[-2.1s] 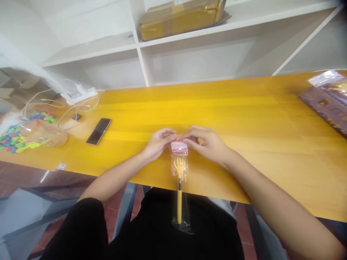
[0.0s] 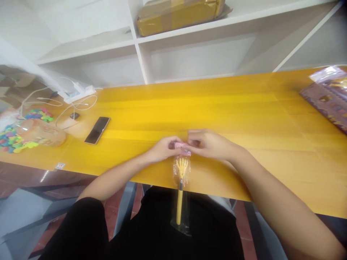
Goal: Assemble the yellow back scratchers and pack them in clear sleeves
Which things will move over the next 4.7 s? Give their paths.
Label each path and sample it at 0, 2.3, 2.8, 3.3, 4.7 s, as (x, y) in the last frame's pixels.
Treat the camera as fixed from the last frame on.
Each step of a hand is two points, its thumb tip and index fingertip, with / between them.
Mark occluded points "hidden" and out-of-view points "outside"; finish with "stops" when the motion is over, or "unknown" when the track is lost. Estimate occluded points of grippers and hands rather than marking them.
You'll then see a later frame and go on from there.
yellow back scratcher in clear sleeve: (181, 186) (182, 208) (338, 151) outside hidden
black smartphone: (97, 130) (97, 130) (97, 130) (97, 130) (120, 125)
left hand: (187, 151)/(184, 148) (184, 176)/(182, 162) (170, 168)/(178, 164) (177, 178)/(181, 178) (127, 126)/(117, 119)
right hand: (183, 147)/(198, 149) (186, 193)/(175, 186) (339, 157)/(316, 138) outside (237, 127)/(235, 130)

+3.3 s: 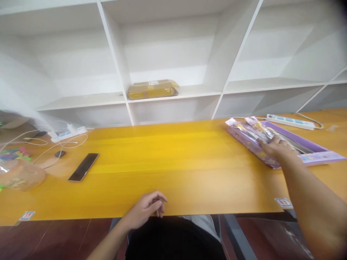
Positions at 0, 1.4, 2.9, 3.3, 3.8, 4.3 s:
black smartphone: (84, 167) (110, 160) (157, 163) stops
left hand: (162, 201)/(166, 203) (118, 160)/(109, 154) (153, 164)/(153, 154) (153, 164)/(153, 155) (151, 157)/(154, 154) (151, 159)/(154, 152)
right hand: (255, 136)/(270, 136) (200, 155)/(200, 157) (159, 170)/(158, 153) (160, 172)/(158, 154) (159, 171)/(156, 156) (159, 174)/(156, 158)

